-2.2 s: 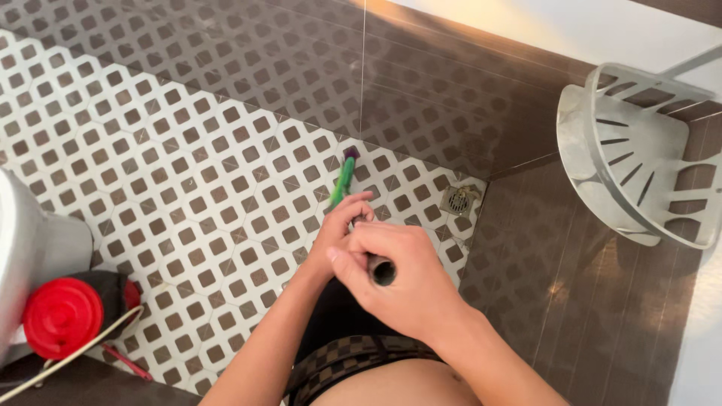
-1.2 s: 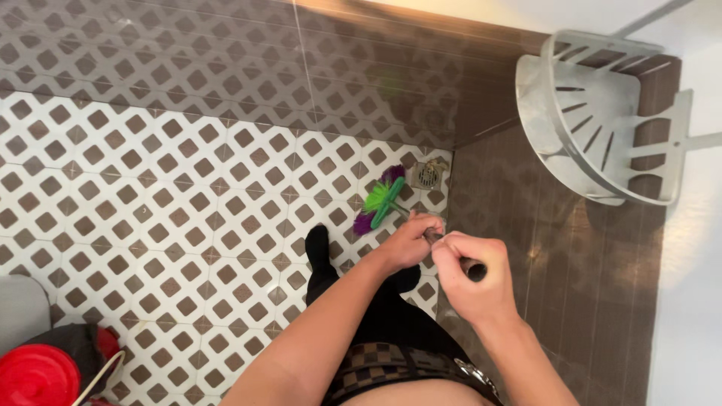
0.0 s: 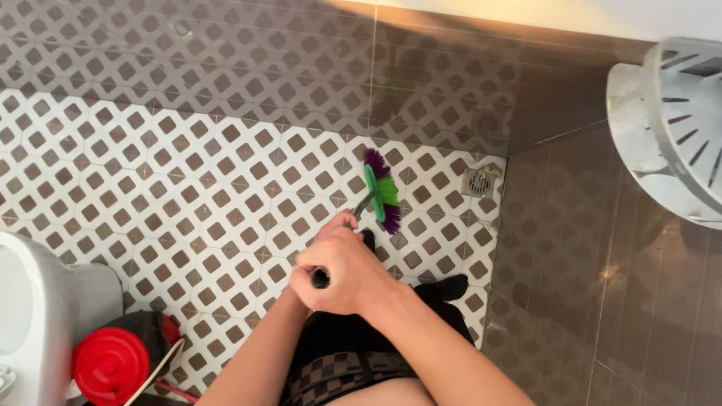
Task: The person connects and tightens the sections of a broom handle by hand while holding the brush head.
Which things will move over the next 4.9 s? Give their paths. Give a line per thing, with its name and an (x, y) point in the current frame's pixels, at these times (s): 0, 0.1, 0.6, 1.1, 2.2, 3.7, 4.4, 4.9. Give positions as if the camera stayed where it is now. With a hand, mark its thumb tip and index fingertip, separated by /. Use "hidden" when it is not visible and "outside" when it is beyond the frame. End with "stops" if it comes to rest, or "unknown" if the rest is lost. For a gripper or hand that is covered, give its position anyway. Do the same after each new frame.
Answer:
broom with green and purple brush head: (360, 209) (349, 210) (364, 218) (384, 281) (352, 286) (377, 325) (408, 293) (393, 308)
left hand: (359, 230)/(357, 228) (355, 239)/(349, 235) (345, 249)/(368, 232) (397, 309)/(393, 291) (322, 338)/(336, 325) (324, 379)/(333, 372) (358, 342)/(368, 333) (336, 366)/(350, 358)
right hand: (299, 274)/(317, 281) (277, 276)/(296, 284) (291, 299)/(314, 302) (336, 404)/(362, 377) (308, 360)/(303, 361) (324, 403)/(329, 389) (355, 341)/(352, 340) (343, 369)/(350, 356)

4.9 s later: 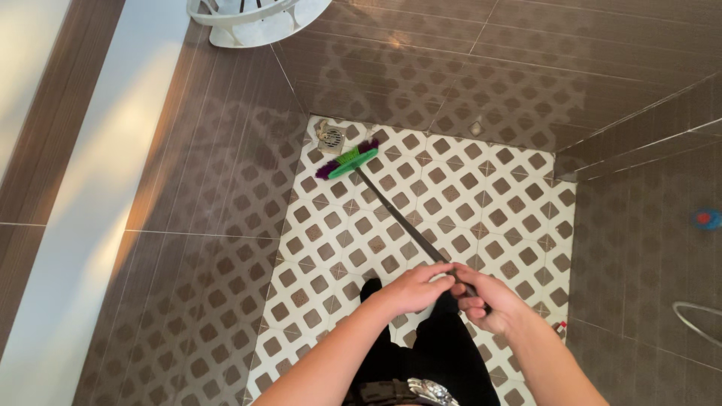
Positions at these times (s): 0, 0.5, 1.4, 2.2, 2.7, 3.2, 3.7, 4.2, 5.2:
broom with green and purple brush head: (404, 223) (464, 213) (515, 88) (447, 27) (417, 27) (403, 37) (390, 39) (371, 37) (340, 41)
left hand: (449, 280)/(450, 266) (502, 274)/(499, 259) (540, 137)/(519, 125) (503, 24)/(486, 14) (475, 12)/(463, 10) (459, 20)/(449, 22) (446, 5)/(431, 13) (431, 23)/(415, 27) (388, 48)/(382, 39)
right hand: (460, 273)/(451, 266) (561, 252)/(543, 250) (582, 82)/(560, 91) outside outside outside outside outside outside

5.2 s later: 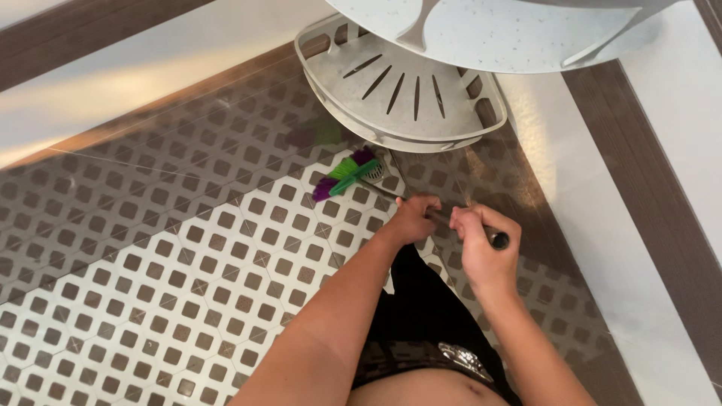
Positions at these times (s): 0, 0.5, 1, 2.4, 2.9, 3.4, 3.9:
broom with green and purple brush head: (387, 195) (342, 216) (229, 262) outside outside outside outside
left hand: (431, 227)/(438, 214) (402, 239)/(411, 224) (301, 244)/(301, 231) (131, 372)/(119, 364) outside outside outside
right hand: (463, 211)/(457, 229) (446, 227)/(452, 251) (260, 229)/(280, 218) outside outside outside outside

